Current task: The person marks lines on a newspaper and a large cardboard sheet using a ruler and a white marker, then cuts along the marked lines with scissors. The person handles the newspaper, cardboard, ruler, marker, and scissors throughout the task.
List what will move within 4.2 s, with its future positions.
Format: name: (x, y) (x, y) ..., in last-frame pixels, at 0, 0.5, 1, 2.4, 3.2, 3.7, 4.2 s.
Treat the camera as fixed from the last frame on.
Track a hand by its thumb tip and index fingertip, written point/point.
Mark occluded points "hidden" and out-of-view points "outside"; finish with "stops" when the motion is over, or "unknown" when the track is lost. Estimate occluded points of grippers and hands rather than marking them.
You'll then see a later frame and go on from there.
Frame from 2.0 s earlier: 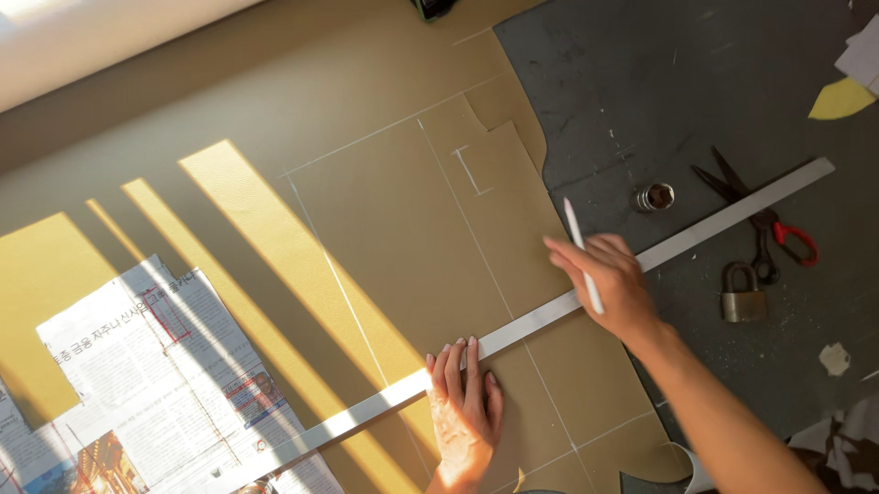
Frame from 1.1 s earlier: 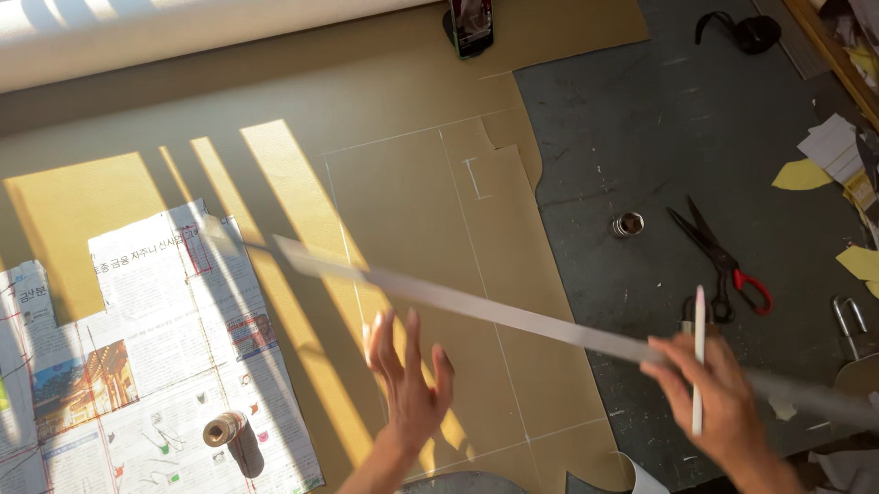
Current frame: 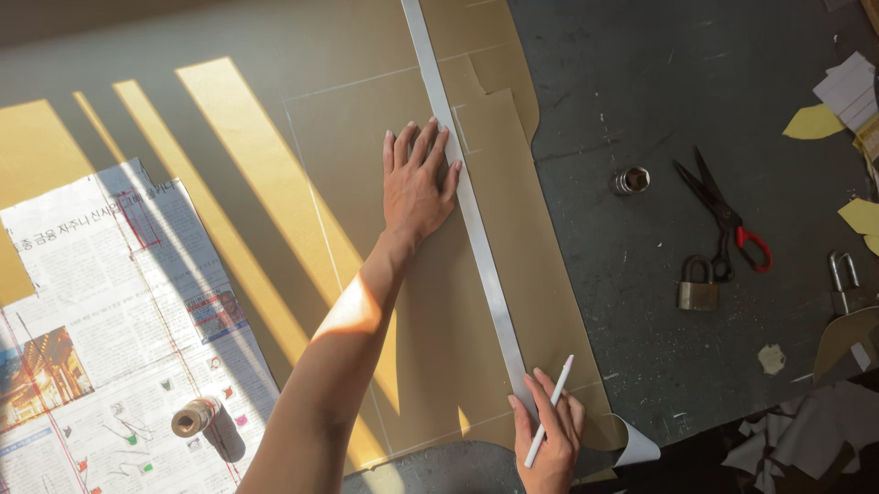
right hand: (514, 403)/(531, 380) (519, 411)/(528, 389) stops

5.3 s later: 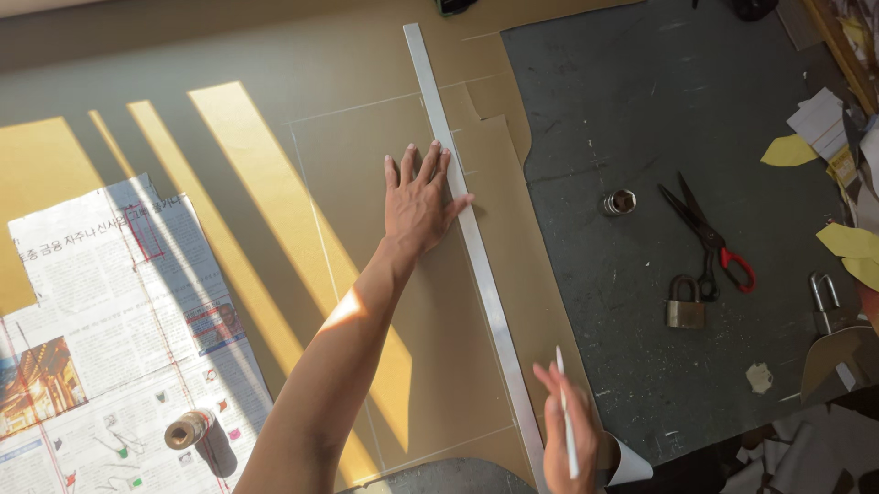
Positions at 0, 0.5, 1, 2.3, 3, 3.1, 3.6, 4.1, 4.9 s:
long metal ruler: (481, 266) (478, 258) (475, 239) (480, 254) stops
white marking pen: (566, 412) (498, 203) (486, 158) (548, 404) (555, 438) (554, 438) (554, 438) (542, 401) (541, 405)
left hand: (471, 203)/(444, 151) (472, 249)/(443, 150) (473, 248)/(444, 149) (473, 253)/(445, 151) stops
right hand: (556, 399)/(557, 369) (487, 197)/(483, 178) (471, 152)/(467, 141) (513, 401)/(526, 372) (521, 433)/(540, 402) (520, 434)/(538, 403) (520, 435)/(536, 402) (509, 404)/(522, 369) (512, 406)/(523, 372)

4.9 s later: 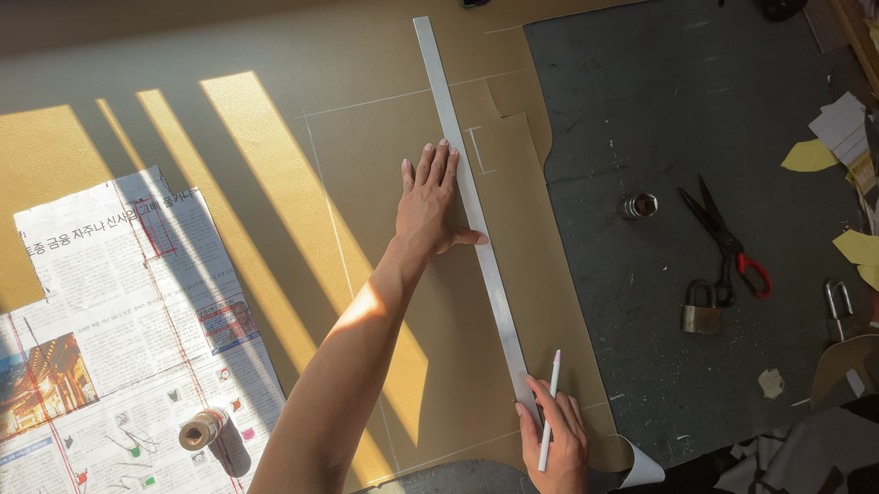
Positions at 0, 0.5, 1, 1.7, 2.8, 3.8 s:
white marking pen: (549, 410) (582, 382) (518, 201) (541, 343) (552, 369) (510, 189)
right hand: (520, 410)/(532, 377) (560, 373)/(561, 345) (508, 195)/(498, 178) (507, 353)/(524, 315) (524, 374)/(535, 342) (500, 184)/(490, 170)

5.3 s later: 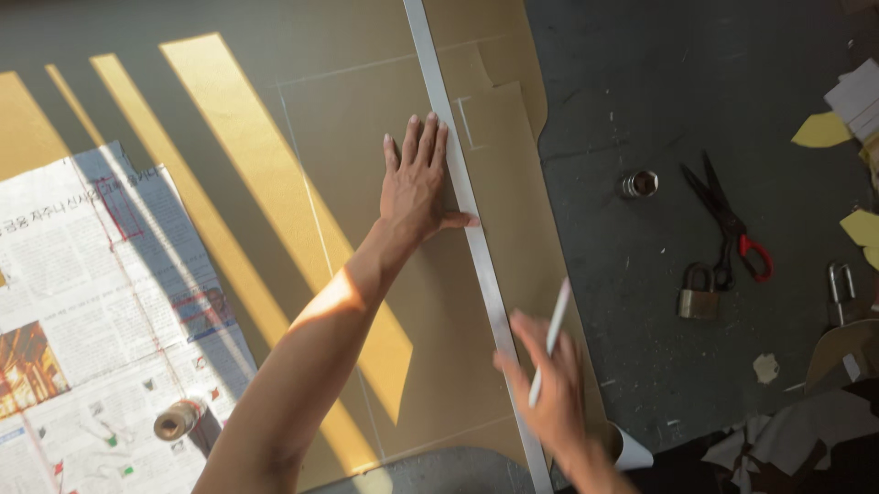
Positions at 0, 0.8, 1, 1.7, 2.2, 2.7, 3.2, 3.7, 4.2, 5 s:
long metal ruler: (475, 236) (503, 287) (502, 285) (501, 284) (494, 277) (491, 277) (489, 279) (494, 274) (482, 257) (468, 246)
white marking pen: (549, 343) (575, 430) (574, 430) (573, 427) (574, 421) (573, 422) (572, 423) (595, 366) (512, 183) (502, 173)
left hand: (473, 236)/(440, 127) (502, 237)/(485, 181) (500, 236)/(483, 181) (507, 245)/(482, 178) (508, 277)/(478, 177) (508, 276)/(479, 177) (509, 277)/(479, 177) (510, 277)/(480, 180) (511, 270)/(483, 175) (511, 267)/(483, 172)
right hand: (502, 361)/(516, 322) (534, 426)/(552, 397) (534, 427)/(550, 399) (535, 423)/(552, 395) (536, 420)/(552, 391) (533, 421)/(549, 392) (534, 421)/(549, 393) (595, 367)/(588, 329) (499, 178)/(497, 163) (492, 166)/(487, 155)

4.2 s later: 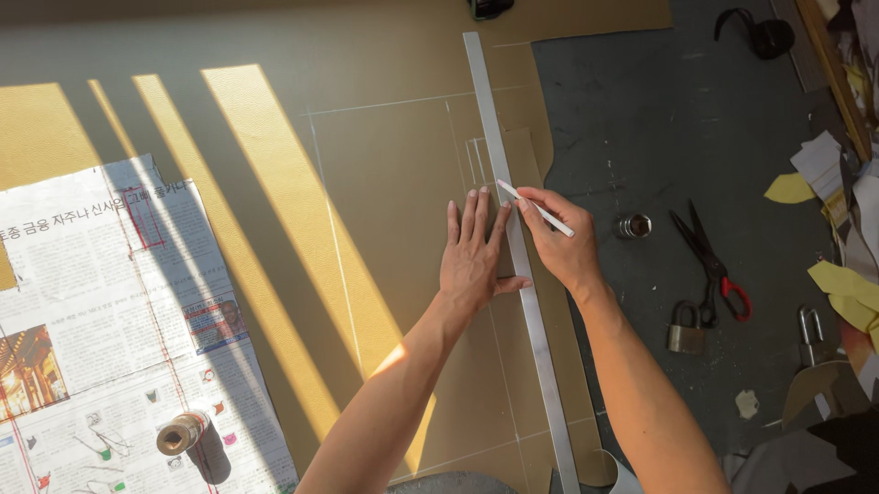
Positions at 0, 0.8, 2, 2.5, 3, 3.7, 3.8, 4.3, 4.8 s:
long metal ruler: (523, 272) (520, 264) (525, 277) (520, 280) (612, 245) (738, 197) stops
white marking pen: (536, 209) (526, 199) (651, 450) hidden hidden (773, 358) (771, 353) (765, 340) (731, 353)
left hand: (528, 291)/(503, 201) (528, 288)/(504, 198) (526, 280)/(503, 191) (520, 265)/(490, 192) (531, 392)/(533, 358) (531, 447)/(535, 421) (531, 446)/(536, 420) (529, 438)/(533, 413) (525, 432)/(530, 409)
right hand: (524, 204)/(521, 190) (517, 192)/(511, 182) (618, 426)/(608, 403) unknown

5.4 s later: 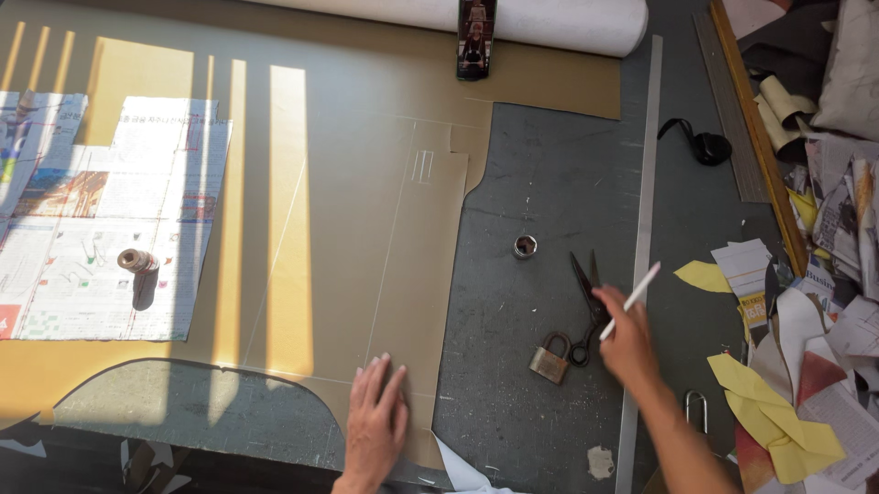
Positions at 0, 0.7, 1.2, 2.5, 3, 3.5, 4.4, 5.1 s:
white marking pen: (630, 301) (615, 271) stops
black scissors with red handle: (595, 307) (590, 305) (597, 312) (557, 407) (513, 409) (512, 409) (511, 414) (515, 418)
left hand: (400, 405)/(401, 375) (429, 435)/(421, 425) (430, 433)/(422, 427) (423, 420)/(416, 420) (428, 433)/(421, 434) (433, 433)/(424, 435) (439, 441)/(432, 437) (441, 443)/(432, 440)
right hand: (610, 335)/(597, 294) (583, 317)/(590, 294) (588, 349)/(595, 320) (569, 449)/(568, 428) (541, 450)/(533, 427) (535, 454)/(533, 427) (532, 457)/(535, 434) (534, 459)/(537, 438)

